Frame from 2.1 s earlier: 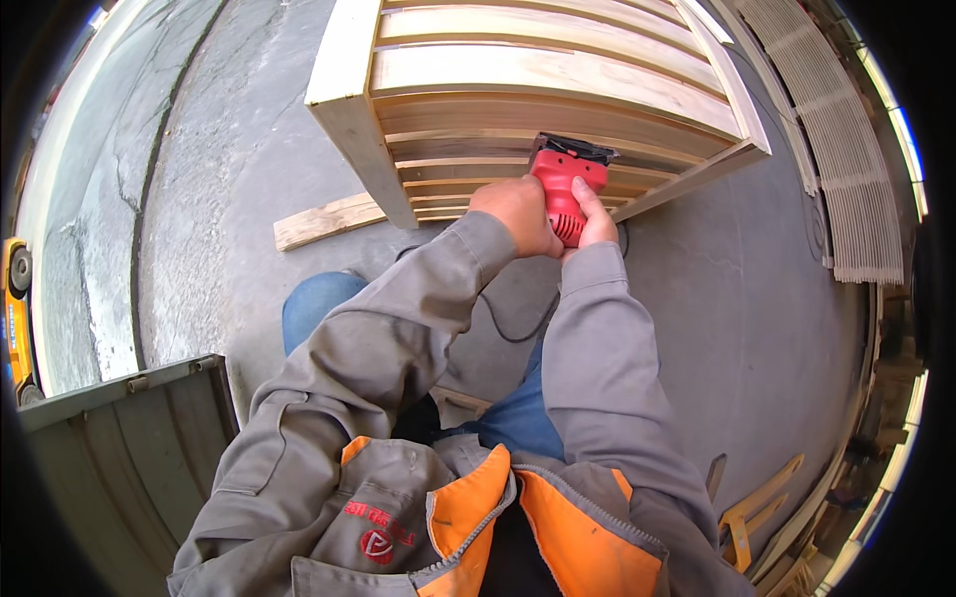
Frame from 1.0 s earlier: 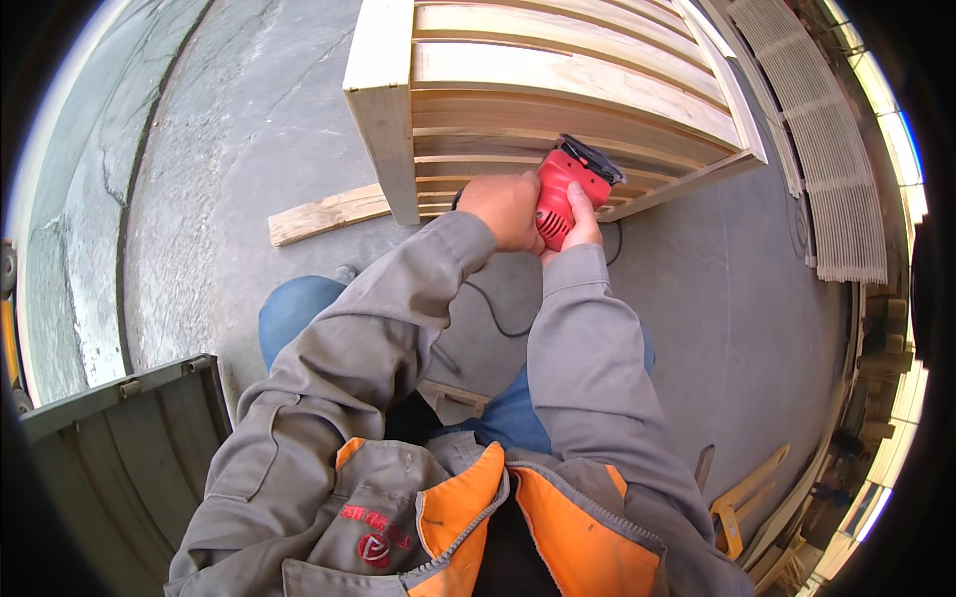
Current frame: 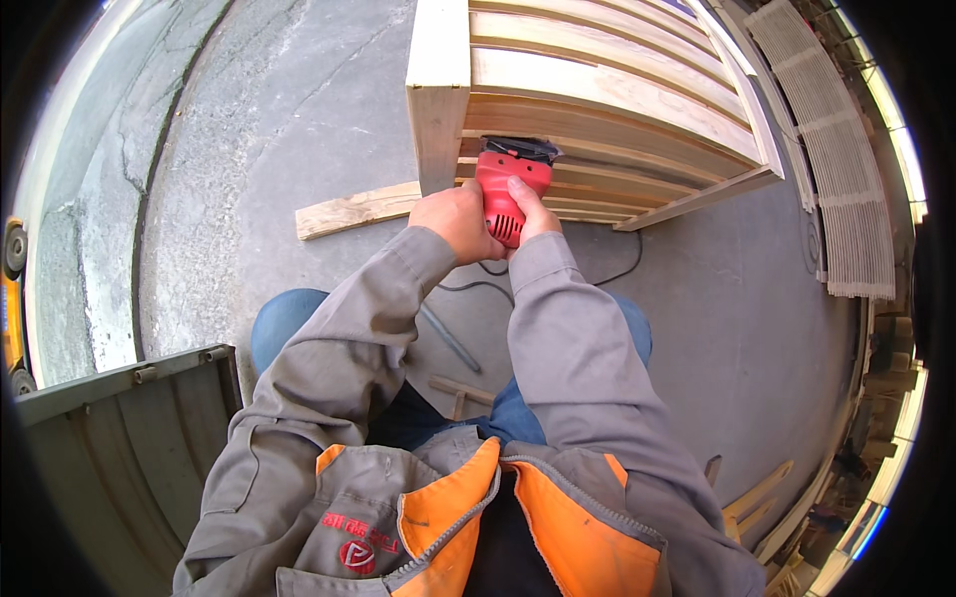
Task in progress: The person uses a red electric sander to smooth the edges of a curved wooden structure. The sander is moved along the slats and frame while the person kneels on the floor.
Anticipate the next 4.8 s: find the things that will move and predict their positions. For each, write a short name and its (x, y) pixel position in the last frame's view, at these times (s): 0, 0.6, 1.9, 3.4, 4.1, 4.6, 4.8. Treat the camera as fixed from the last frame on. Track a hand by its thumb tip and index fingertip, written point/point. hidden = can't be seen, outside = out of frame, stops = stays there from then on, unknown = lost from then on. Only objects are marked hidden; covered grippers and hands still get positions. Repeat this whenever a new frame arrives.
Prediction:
red electric sander: (512, 185) (533, 185) (612, 197) (557, 187) (614, 201) (602, 196) (570, 191)
left hand: (502, 253)/(470, 206) (527, 246)/(491, 210) (593, 248)/(574, 214) (554, 247)/(521, 209) (603, 249)/(583, 220) (586, 246)/(565, 214) (559, 245)/(534, 213)
right hand: (513, 178)/(498, 187) (542, 178)/(526, 180) (628, 195)/(609, 192) (567, 182)/(549, 186) (630, 195)/(613, 197) (615, 190)/(598, 190) (582, 182)/(562, 187)

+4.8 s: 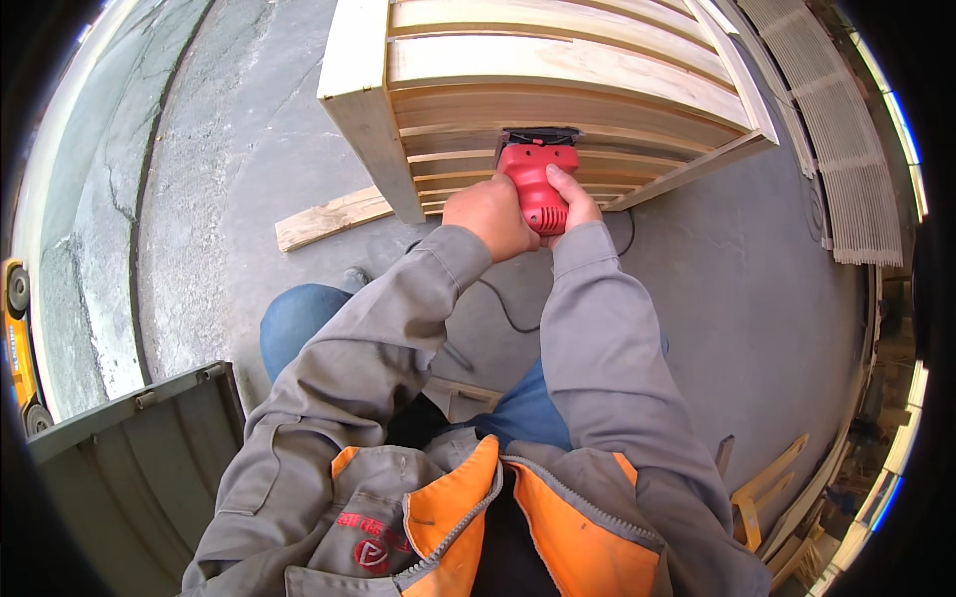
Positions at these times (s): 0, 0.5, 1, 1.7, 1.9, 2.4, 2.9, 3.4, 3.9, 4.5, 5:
red electric sander: (538, 178) (461, 178) (543, 175) (548, 177) (531, 177) (471, 181) (486, 177) (530, 178) (582, 179) (541, 179) (478, 172)
left hand: (530, 238)/(500, 205) (463, 245)/(429, 208) (530, 240)/(502, 207) (530, 239)/(508, 205) (516, 245)/(493, 207) (477, 255)/(433, 213) (487, 249)/(446, 212) (519, 248)/(487, 213) (558, 240)/(540, 210) (530, 252)/(497, 207) (480, 248)/(440, 205)
right hand: (549, 167)/(532, 174) (470, 168)/(461, 179) (562, 163)/(539, 173) (562, 165)/(542, 174) (544, 166)/(525, 176) (480, 171)/(466, 182) (500, 163)/(482, 169) (545, 167)/(528, 169) (598, 172)/(579, 173) (557, 167)/(539, 168) (484, 164)/(469, 170)

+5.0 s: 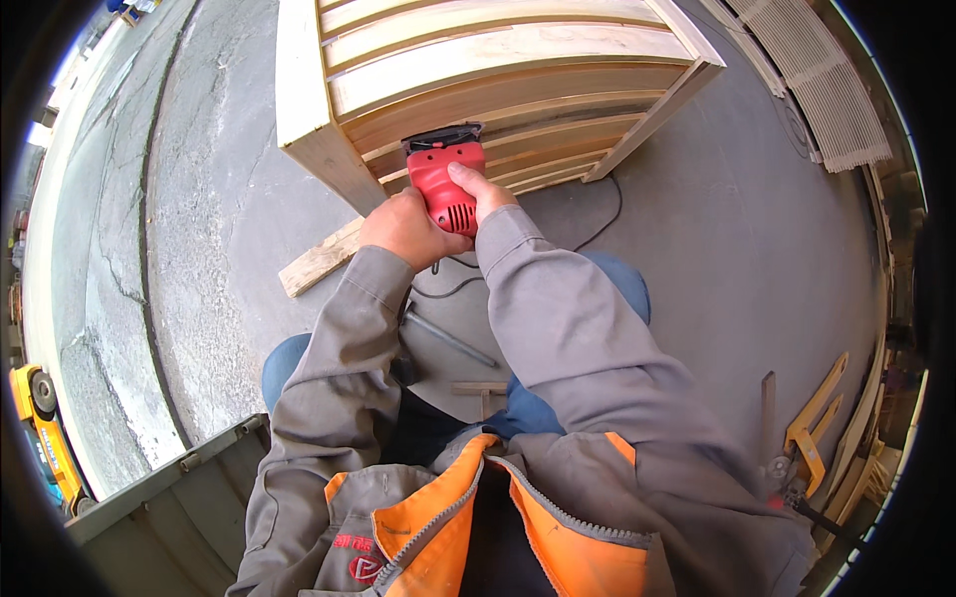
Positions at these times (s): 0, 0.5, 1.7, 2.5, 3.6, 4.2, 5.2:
red electric sander: (447, 176) (428, 176) (574, 140) (453, 161) (489, 143) (540, 139) (423, 166)
left hand: (465, 245)/(420, 215) (457, 241)/(403, 215) (592, 204)/(557, 175) (485, 228)/(434, 200) (505, 219)/(454, 185) (541, 209)/(497, 165) (437, 244)/(393, 204)
right hand: (450, 167)/(440, 177) (434, 169)/(433, 190) (581, 133)/(569, 143) (462, 151)/(456, 174) (502, 132)/(485, 155) (552, 130)/(528, 137) (421, 159)/(414, 178)

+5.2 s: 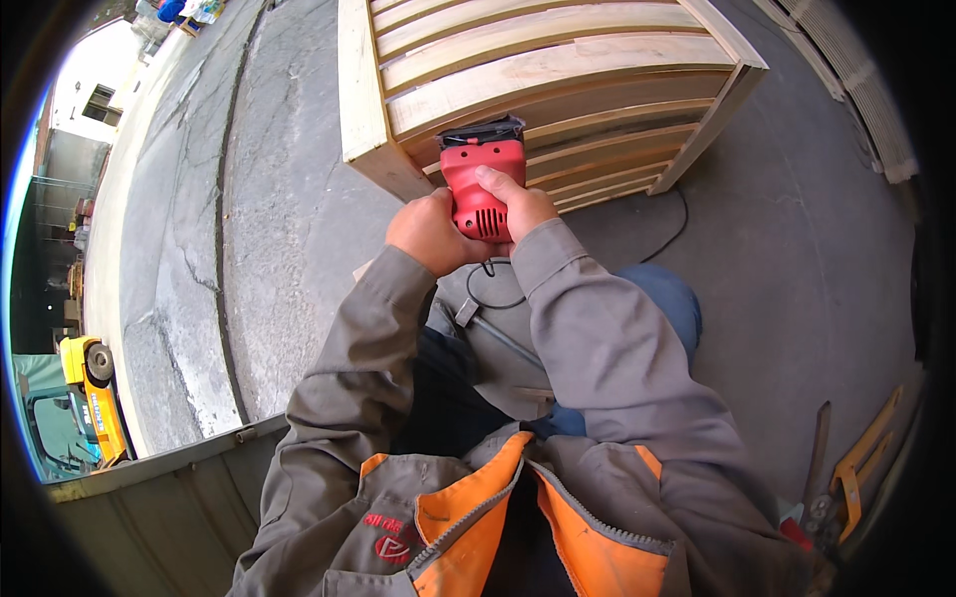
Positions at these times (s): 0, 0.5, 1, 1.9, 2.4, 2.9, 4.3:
red electric sander: (484, 178) (458, 188) (466, 184) (563, 161) (595, 153) (524, 169) (485, 179)
left hand: (496, 251)/(457, 212) (480, 258)/(436, 230) (485, 251)/(445, 222) (550, 233)/(524, 197) (578, 225)/(551, 181) (514, 243)/(488, 202) (490, 247)/(464, 218)
right hand: (481, 172)/(477, 189) (455, 183)/(456, 194) (465, 177)/(466, 194) (570, 150)/(553, 160) (599, 144)/(583, 153) (525, 159)/(516, 173) (491, 170)/(484, 187)

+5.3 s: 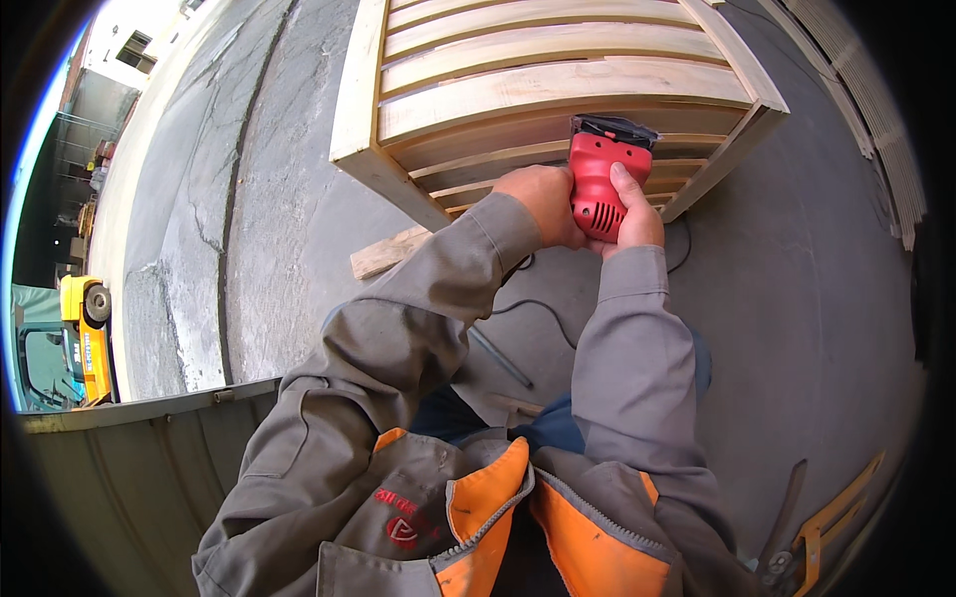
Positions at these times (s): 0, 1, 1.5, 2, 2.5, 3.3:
red electric sander: (608, 176) (457, 192) (460, 190) (457, 189) stops
left hand: (575, 241)/(562, 205) (462, 259)/(431, 229) (457, 257)/(428, 231) (461, 257)/(428, 231) (460, 259)/(429, 230) (448, 261)/(428, 234)
right hand: (615, 165)/(600, 175) (455, 181)/(459, 196) (456, 178)/(461, 193) (461, 179)/(459, 192) (452, 180)/(454, 197) (449, 180)/(449, 197)

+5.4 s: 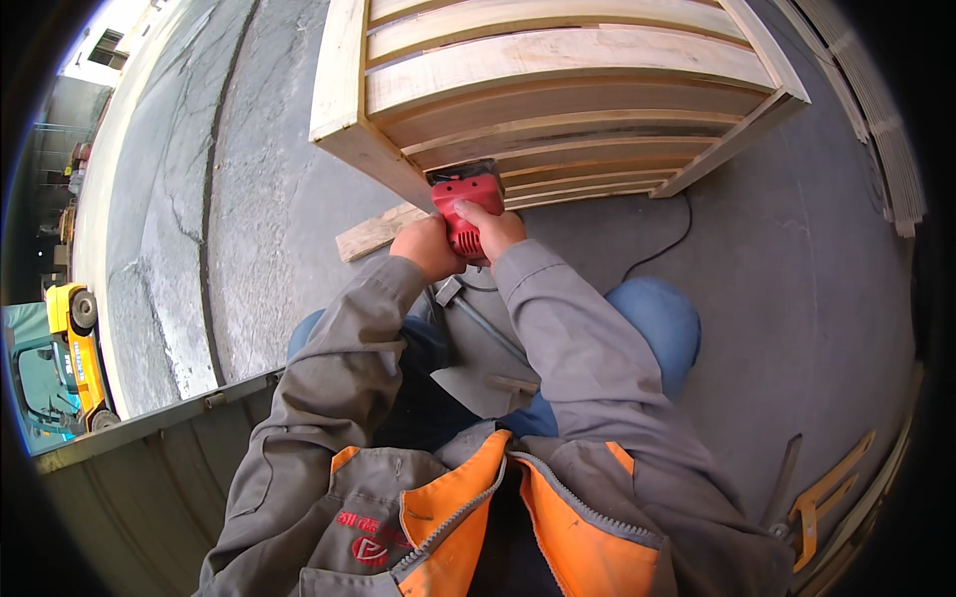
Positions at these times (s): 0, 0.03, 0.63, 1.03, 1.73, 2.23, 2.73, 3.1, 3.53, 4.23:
red electric sander: (468, 207) (471, 209) (467, 190) (571, 172) (550, 178) (473, 188) (553, 174) (611, 176) (586, 177) (483, 189)
left hand: (463, 264)/(443, 240) (468, 265)/(446, 240) (482, 254)/(439, 219) (580, 236)/(537, 197) (555, 244)/(511, 204) (491, 250)/(443, 217) (564, 240)/(518, 201) (614, 237)/(576, 198) (575, 237)/(547, 199) (494, 250)/(451, 216)
right hand: (460, 204)/(461, 210) (462, 205)/(463, 210) (460, 193)/(468, 192) (572, 168)/(566, 175) (551, 170)/(543, 177) (472, 182)/(472, 190) (555, 166)/(551, 176) (617, 167)/(606, 170) (590, 169)/(581, 173) (478, 181)/(481, 192)

